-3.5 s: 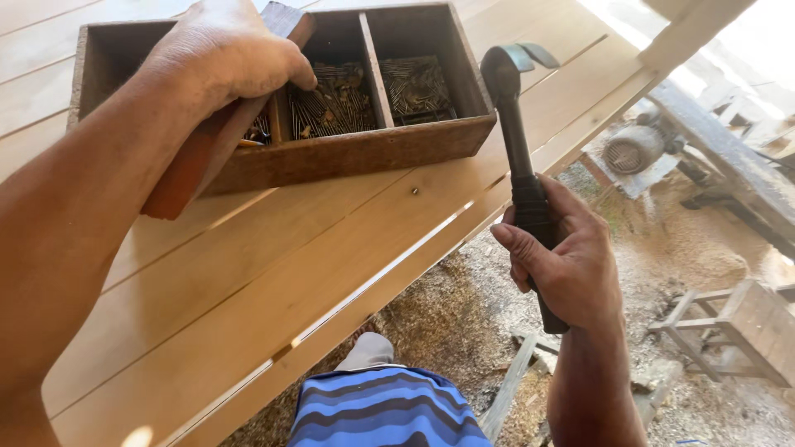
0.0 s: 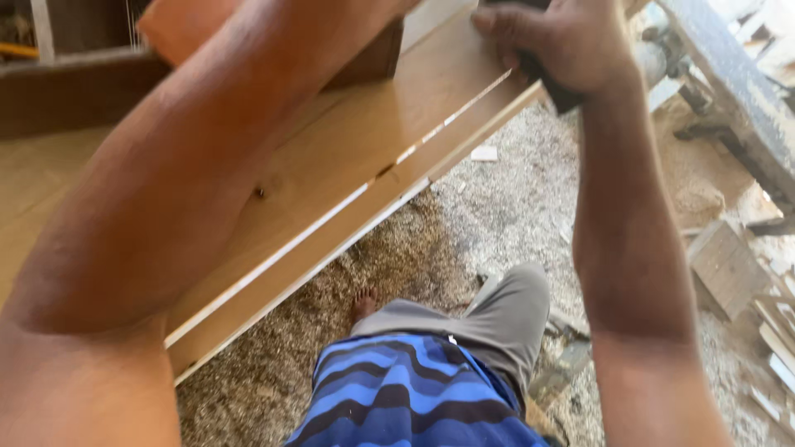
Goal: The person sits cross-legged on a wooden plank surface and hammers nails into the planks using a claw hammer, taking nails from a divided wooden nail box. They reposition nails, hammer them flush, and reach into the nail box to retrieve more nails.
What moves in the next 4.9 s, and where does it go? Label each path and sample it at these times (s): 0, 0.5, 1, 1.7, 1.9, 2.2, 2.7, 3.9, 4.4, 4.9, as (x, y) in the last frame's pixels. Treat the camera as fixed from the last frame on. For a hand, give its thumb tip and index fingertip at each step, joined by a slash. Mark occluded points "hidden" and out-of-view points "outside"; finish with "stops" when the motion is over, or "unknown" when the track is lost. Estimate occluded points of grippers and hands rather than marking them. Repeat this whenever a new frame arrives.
black claw hammer: (537, 56) outside outside outside outside outside outside outside (681, 11) (747, 9)
divided wooden nail box: (161, 56) (161, 56) (161, 56) (97, 18) outside stops
small metal nail: hidden hidden hidden hidden hidden hidden hidden outside outside (585, 4)
right hand: (495, 26)/(506, 14) (468, 61)/outside (460, 55)/outside outside outside/(458, 0) (414, 6)/(444, 11) (390, 12)/(420, 11) (635, 53)/(643, 78) (672, 62)/(676, 93) (772, 42)/(729, 103)

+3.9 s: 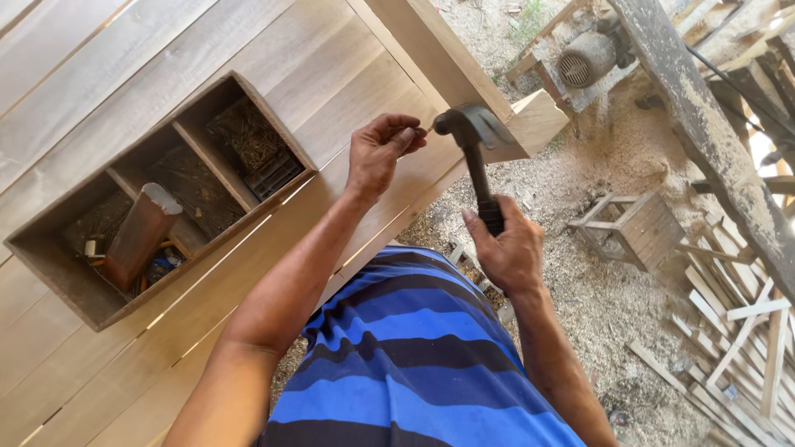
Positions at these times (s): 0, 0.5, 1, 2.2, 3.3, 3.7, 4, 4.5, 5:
black claw hammer: (477, 171) (493, 185) (515, 198) (484, 189) (483, 175) (482, 173) (473, 169) (356, 131) (348, 118)
small metal nail: (425, 132) (454, 133) (464, 141) (450, 139) hidden hidden hidden hidden hidden
left hand: (411, 129)/(416, 118) (450, 135)/(453, 130) (455, 137)/(456, 138) (446, 140)/(453, 137) (428, 159)/(422, 130) (429, 160)/(423, 130) (426, 163)/(426, 138) (263, 122)/(263, 133) (269, 131)/(271, 123)
right hand: (464, 214)/(479, 213) (479, 224)/(493, 225) (508, 233)/(512, 239) (481, 220)/(486, 223) (487, 210)/(490, 221) (486, 202)/(491, 215) (478, 198)/(490, 209) (367, 155)/(391, 162) (358, 143)/(379, 150)

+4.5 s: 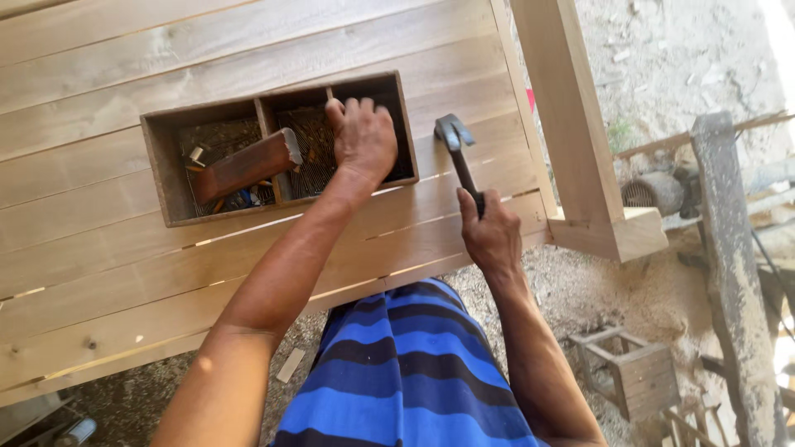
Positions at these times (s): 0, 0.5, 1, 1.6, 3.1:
black claw hammer: (462, 170) (460, 156) (521, 199) (558, 234) (490, 207)
small metal nail: hidden hidden (458, 153) (526, 174) hidden
left hand: (383, 123)/(377, 132) (384, 133)/(390, 128) (460, 145)/(460, 148) (523, 176)/(527, 174) (380, 128)/(384, 131)
right hand: (463, 194)/(476, 210) (459, 180)/(470, 195) (512, 226)/(511, 241) (547, 269)/(544, 280) (484, 226)/(494, 244)

